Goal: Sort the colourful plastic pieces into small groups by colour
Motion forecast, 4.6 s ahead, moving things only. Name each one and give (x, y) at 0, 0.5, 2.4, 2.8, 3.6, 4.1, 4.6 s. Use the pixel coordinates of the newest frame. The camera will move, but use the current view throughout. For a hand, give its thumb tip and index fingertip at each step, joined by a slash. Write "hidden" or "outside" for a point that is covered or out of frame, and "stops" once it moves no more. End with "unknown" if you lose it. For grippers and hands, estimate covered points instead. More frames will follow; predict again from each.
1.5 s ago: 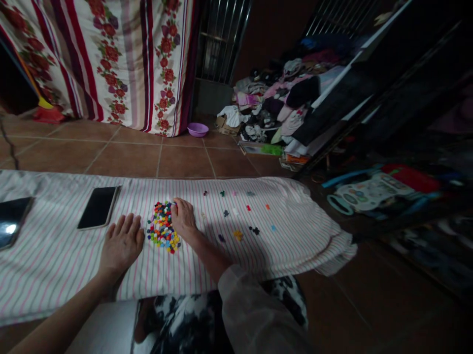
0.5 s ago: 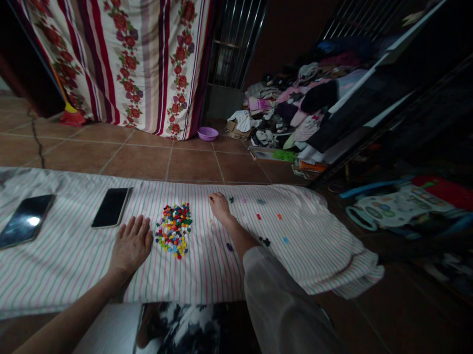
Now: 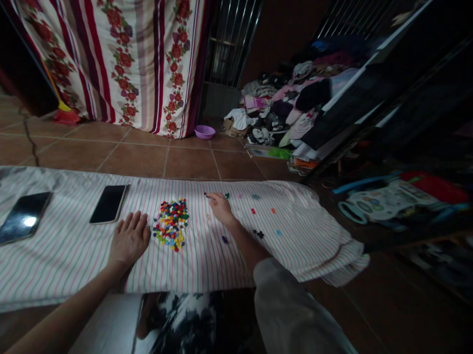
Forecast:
right hand: (212, 201)/(205, 196) (224, 242)/(218, 236) (267, 220)/(259, 216) (240, 215)/(237, 210) (243, 216)/(237, 212) (256, 212)/(250, 207) (249, 228)/(240, 222)

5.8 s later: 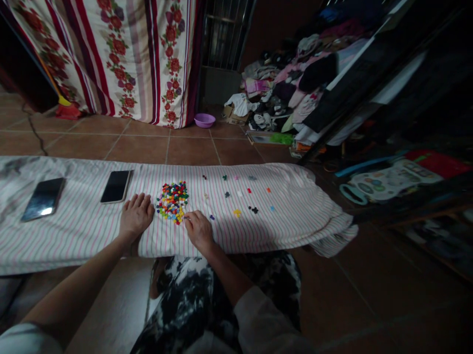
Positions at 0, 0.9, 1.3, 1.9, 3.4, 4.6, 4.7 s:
right hand: (186, 219)/(183, 219) (221, 200)/(219, 198) (233, 199)/(230, 199) (230, 199)/(228, 200) (179, 219)/(175, 220) (184, 216)/(182, 214) (186, 216)/(184, 213)

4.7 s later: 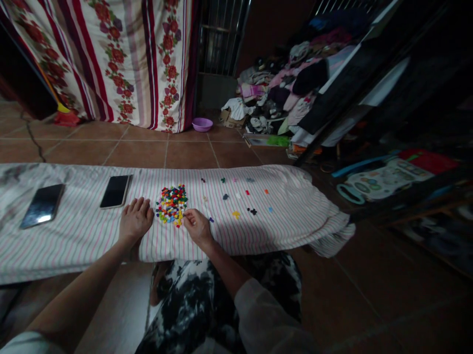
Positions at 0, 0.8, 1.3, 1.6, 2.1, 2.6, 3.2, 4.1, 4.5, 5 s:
grey plastic piece: (184, 214) (228, 197) (228, 198) (227, 197) hidden hidden hidden hidden hidden hidden
red plastic piece: (178, 227) (178, 227) (178, 227) (178, 227) (178, 227) (177, 226) (176, 225) (253, 192) stops
right hand: (185, 219)/(183, 216) (231, 199)/(227, 196) (232, 200)/(228, 197) (232, 202)/(228, 198) (188, 228)/(182, 225) (178, 229)/(175, 227) (178, 230)/(176, 228) (254, 195)/(249, 193) stops

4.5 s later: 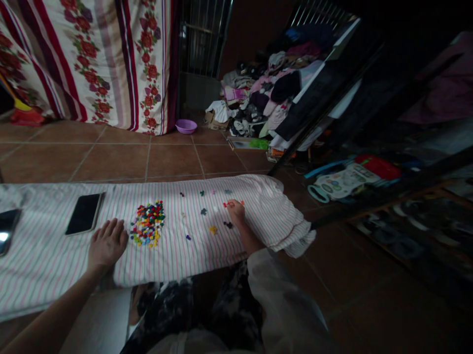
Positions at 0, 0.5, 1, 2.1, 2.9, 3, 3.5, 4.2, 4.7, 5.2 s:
red plastic piece: hidden hidden hidden hidden hidden hidden (155, 217) (156, 216) (164, 212) (200, 207)
right hand: (230, 206)/(226, 206) (229, 206)/(224, 203) (222, 204)/(219, 201) (158, 217)/(152, 214) (157, 223)/(150, 222) (157, 222)/(151, 222) (159, 219)/(154, 217) (159, 218)/(154, 215) (165, 213)/(163, 211) unknown

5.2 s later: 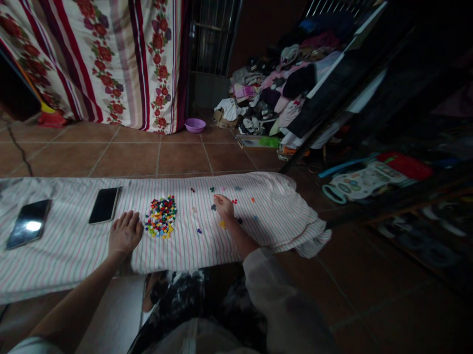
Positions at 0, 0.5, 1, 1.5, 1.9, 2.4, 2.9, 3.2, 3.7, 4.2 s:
red plastic piece: (210, 203) (238, 201) stops

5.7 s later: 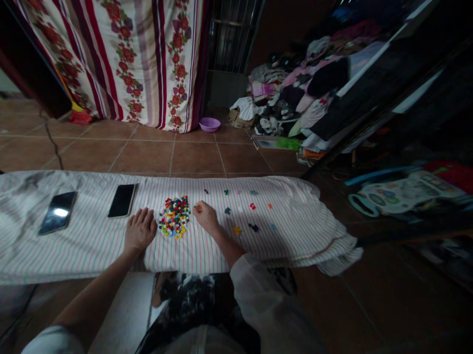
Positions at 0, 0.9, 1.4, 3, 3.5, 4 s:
dark green plastic piece: (195, 206) (219, 198) (235, 194) (227, 193) stops
right hand: (195, 209)/(194, 208) (218, 199)/(218, 198) (235, 196)/(234, 194) (231, 196)/(225, 193) (228, 202)/(220, 200) (228, 200)/(222, 196)

